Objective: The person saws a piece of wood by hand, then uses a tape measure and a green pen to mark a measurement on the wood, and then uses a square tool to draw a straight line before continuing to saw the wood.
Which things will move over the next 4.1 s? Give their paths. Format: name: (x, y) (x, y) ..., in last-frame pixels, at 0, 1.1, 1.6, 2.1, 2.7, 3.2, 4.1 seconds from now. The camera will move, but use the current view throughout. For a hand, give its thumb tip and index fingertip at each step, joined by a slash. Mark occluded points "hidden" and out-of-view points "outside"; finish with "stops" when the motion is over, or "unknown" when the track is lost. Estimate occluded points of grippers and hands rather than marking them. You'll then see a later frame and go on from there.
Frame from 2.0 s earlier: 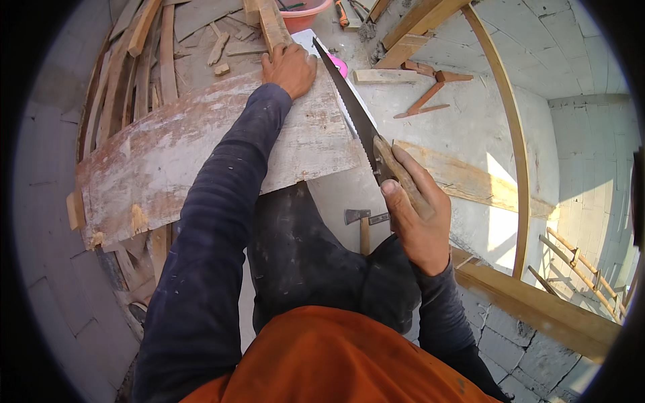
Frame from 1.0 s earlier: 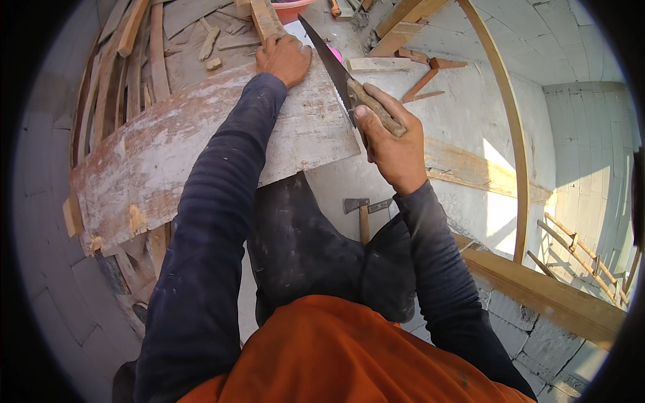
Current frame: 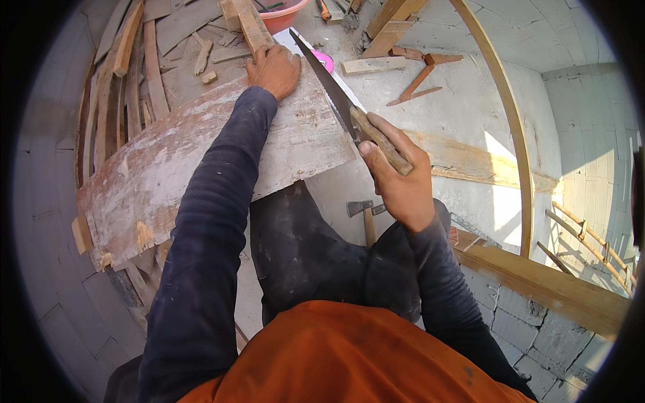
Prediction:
hand saw with wooden handle: (346, 107) (337, 84) (331, 71) (326, 72) (323, 69) (329, 63) (327, 70)
right hand: (361, 146)/(368, 122) (352, 114)/(358, 93) (345, 102)/(350, 88) (341, 98)/(345, 78) (330, 97)/(333, 73) (329, 91)/(335, 63) (328, 92)/(339, 67)

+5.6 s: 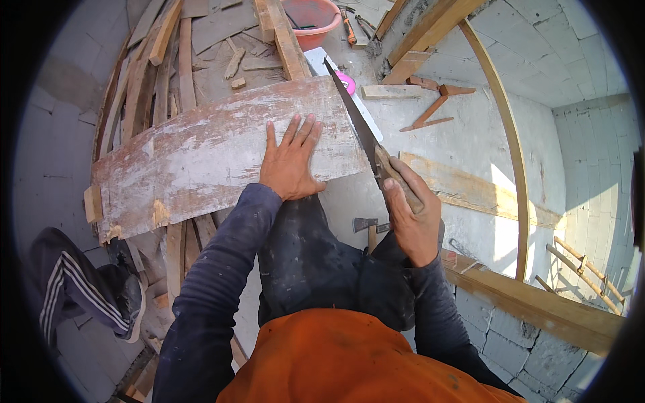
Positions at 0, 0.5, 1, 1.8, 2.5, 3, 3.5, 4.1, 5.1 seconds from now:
hand saw with wooden handle: (369, 141) (361, 110) (362, 121) (368, 117) (369, 98) (376, 98) (375, 92) (369, 101) (368, 77)
right hand: (390, 180)/(393, 160) (374, 134)/(377, 122) (373, 146)/(373, 128) (370, 150)/(378, 126) (385, 123)/(386, 113) (387, 119)/(384, 110) (383, 116)/(384, 102) (382, 121)/(380, 115) (387, 94)/(387, 91)

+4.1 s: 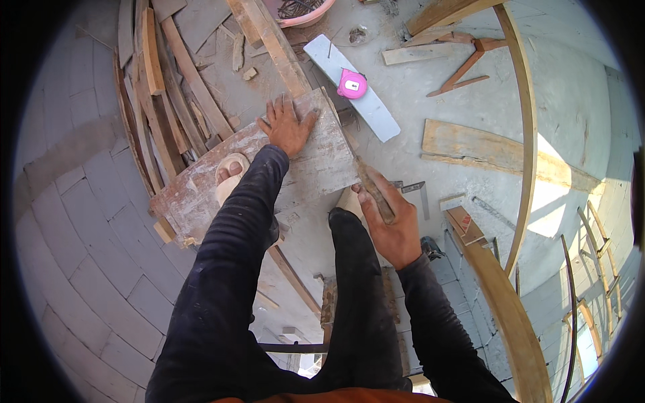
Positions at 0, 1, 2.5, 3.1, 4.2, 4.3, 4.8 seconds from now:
hand saw with wooden handle: (358, 163) (356, 135) (367, 170) (351, 126) (367, 174) (371, 179) (363, 155)
left hand: (316, 116)/(285, 96) (329, 118)/(297, 101) stops
right hand: (364, 197)/(370, 172) (369, 173)/(376, 149) (382, 207)/(389, 183) (360, 154)/(369, 142) (378, 204)/(388, 182) (382, 207)/(391, 186) (371, 185)/(379, 166)

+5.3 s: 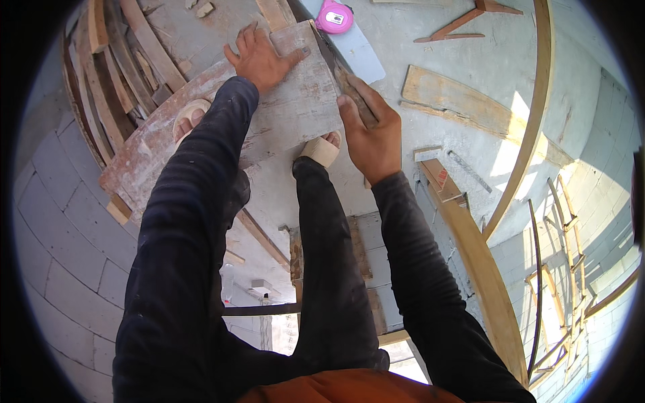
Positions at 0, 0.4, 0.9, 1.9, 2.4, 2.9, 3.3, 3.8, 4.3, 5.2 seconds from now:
hand saw with wooden handle: (341, 76) (355, 121) (345, 84) (338, 67) (340, 83) (341, 86) (332, 80) (339, 88) (334, 101) (335, 86)
left hand: (303, 55)/(259, 30) (302, 56)/(259, 31) (303, 55)/(261, 27) (303, 51)/(261, 28) (183, 180)/(172, 143) (168, 352)/(158, 320) (175, 398)/(157, 364) (165, 374)/(165, 352) (190, 136)/(167, 94) (293, 52)/(249, 39)
right hand: (347, 111)/(354, 91) (363, 157)/(372, 132) (354, 123)/(362, 102) (346, 98)/(350, 78) (333, 107)/(345, 79) (340, 118)/(350, 89) (327, 117)/(343, 83) (330, 118)/(354, 86) (327, 132)/(349, 99) (331, 111)/(339, 86)

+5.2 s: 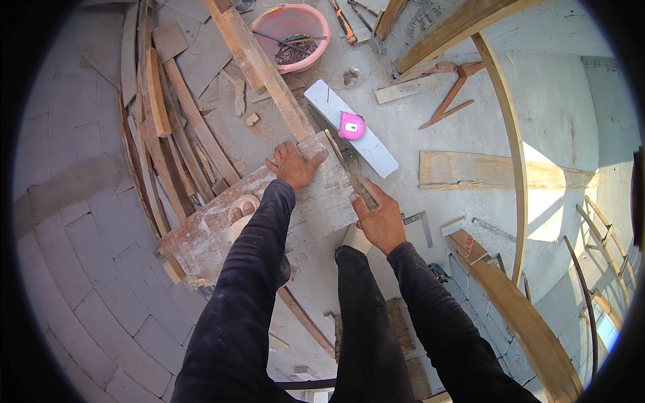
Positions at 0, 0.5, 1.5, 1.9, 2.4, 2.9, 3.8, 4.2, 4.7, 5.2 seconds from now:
hand saw with wooden handle: (353, 178) (375, 229) (358, 186) (369, 205) (357, 181) (352, 171) (355, 173) (371, 208) (377, 216) (386, 232)
left hand: (323, 156)/(289, 145) (324, 157)/(288, 142) (329, 157)/(296, 145) (328, 156)/(296, 144) (329, 157)/(298, 145) (332, 156)/(302, 143) (332, 158)/(299, 143) (335, 158)/(297, 135) (333, 158)/(293, 138) (332, 158)/(297, 142)
right hand: (352, 197)/(357, 178) (387, 265)/(394, 238) (369, 219)/(375, 199) (380, 234)/(387, 215) (366, 211)/(372, 194) (360, 195)/(365, 179) (359, 195)/(366, 180) (380, 234)/(385, 215) (386, 242)/(391, 222) (397, 262)/(402, 241)

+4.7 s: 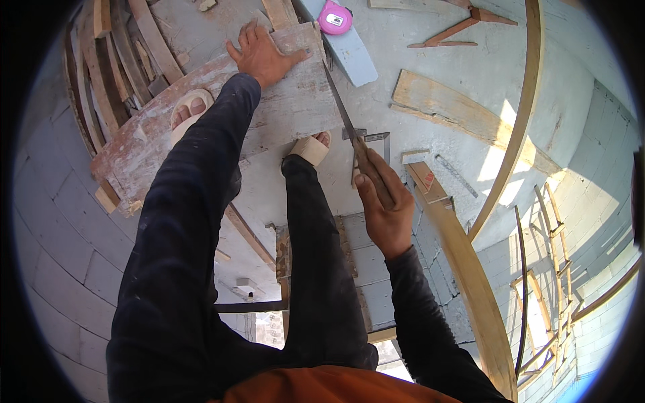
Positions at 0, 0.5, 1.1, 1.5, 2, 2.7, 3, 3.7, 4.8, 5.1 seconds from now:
hand saw with wooden handle: (354, 136) (362, 160) (366, 162) (343, 108) (344, 120) (366, 184) (344, 116) (374, 208) (347, 132) (371, 222)
left hand: (304, 54)/(258, 24) (303, 53)/(261, 30) (302, 54)/(260, 29) (320, 55)/(263, 19) (319, 55)/(265, 16) unknown
right hand: (360, 172)/(369, 147) (369, 200)/(379, 174) (370, 188)/(379, 167) (343, 132)/(352, 113) (350, 160)/(359, 139) (369, 220)/(379, 194) (345, 157)/(355, 135) (368, 251)/(381, 224) (343, 180)/(353, 157) (374, 267)/(386, 244)

